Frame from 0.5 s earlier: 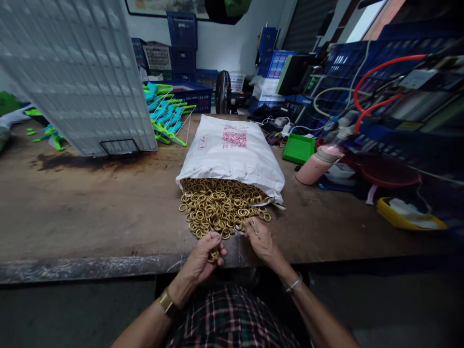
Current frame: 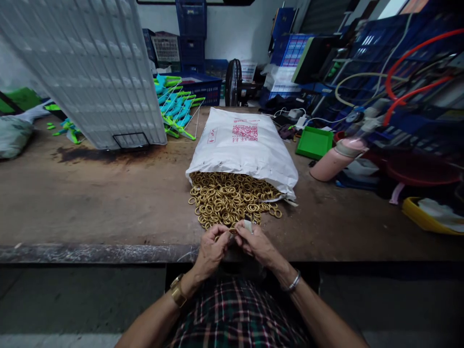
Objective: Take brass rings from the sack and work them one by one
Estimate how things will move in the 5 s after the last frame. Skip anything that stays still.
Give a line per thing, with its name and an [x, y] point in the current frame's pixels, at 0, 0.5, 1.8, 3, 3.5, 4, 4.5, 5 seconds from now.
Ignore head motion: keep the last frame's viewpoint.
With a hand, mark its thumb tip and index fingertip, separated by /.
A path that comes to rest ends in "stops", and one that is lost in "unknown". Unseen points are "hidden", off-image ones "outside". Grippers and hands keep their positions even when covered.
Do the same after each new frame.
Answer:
small metal trimming tool: [249, 226] [242, 228] [262, 222] [250, 225] [243, 227] [240, 230] [247, 232] [238, 236]
left hand: [231, 231]/[231, 236] [233, 234]/[233, 240] [234, 233]/[237, 245] [233, 229]/[233, 234] [234, 230]/[232, 238] [232, 234]/[230, 241] [232, 236]/[231, 243] [235, 238]/[232, 247]
right hand: [235, 225]/[238, 236] [233, 226]/[237, 236] [260, 222]/[257, 221] [237, 227]/[238, 231] [232, 225]/[237, 235] [230, 228]/[231, 234] [238, 229]/[238, 237] [245, 241]/[237, 238]

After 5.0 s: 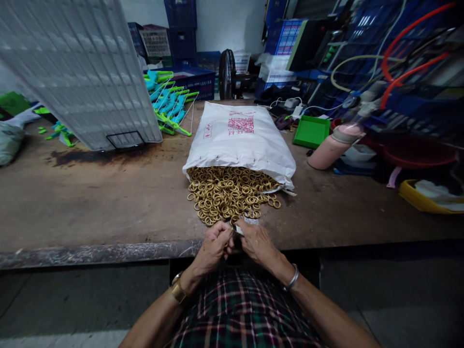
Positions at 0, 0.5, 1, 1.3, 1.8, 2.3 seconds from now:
small metal trimming tool: [238, 229] [265, 212] [263, 213] [248, 225] [241, 222] [240, 224]
brass ring: hidden hidden [255, 215] [236, 225] [230, 224] [228, 223]
left hand: [234, 230]/[231, 239] [232, 227]/[230, 235] [235, 228]/[231, 234] [235, 224]/[236, 228] [231, 228]/[233, 235] [232, 227]/[230, 237]
right hand: [244, 233]/[237, 230] [262, 212]/[260, 210] [260, 212]/[258, 213] [241, 221]/[240, 222] [232, 221]/[236, 232] [232, 222]/[234, 230]

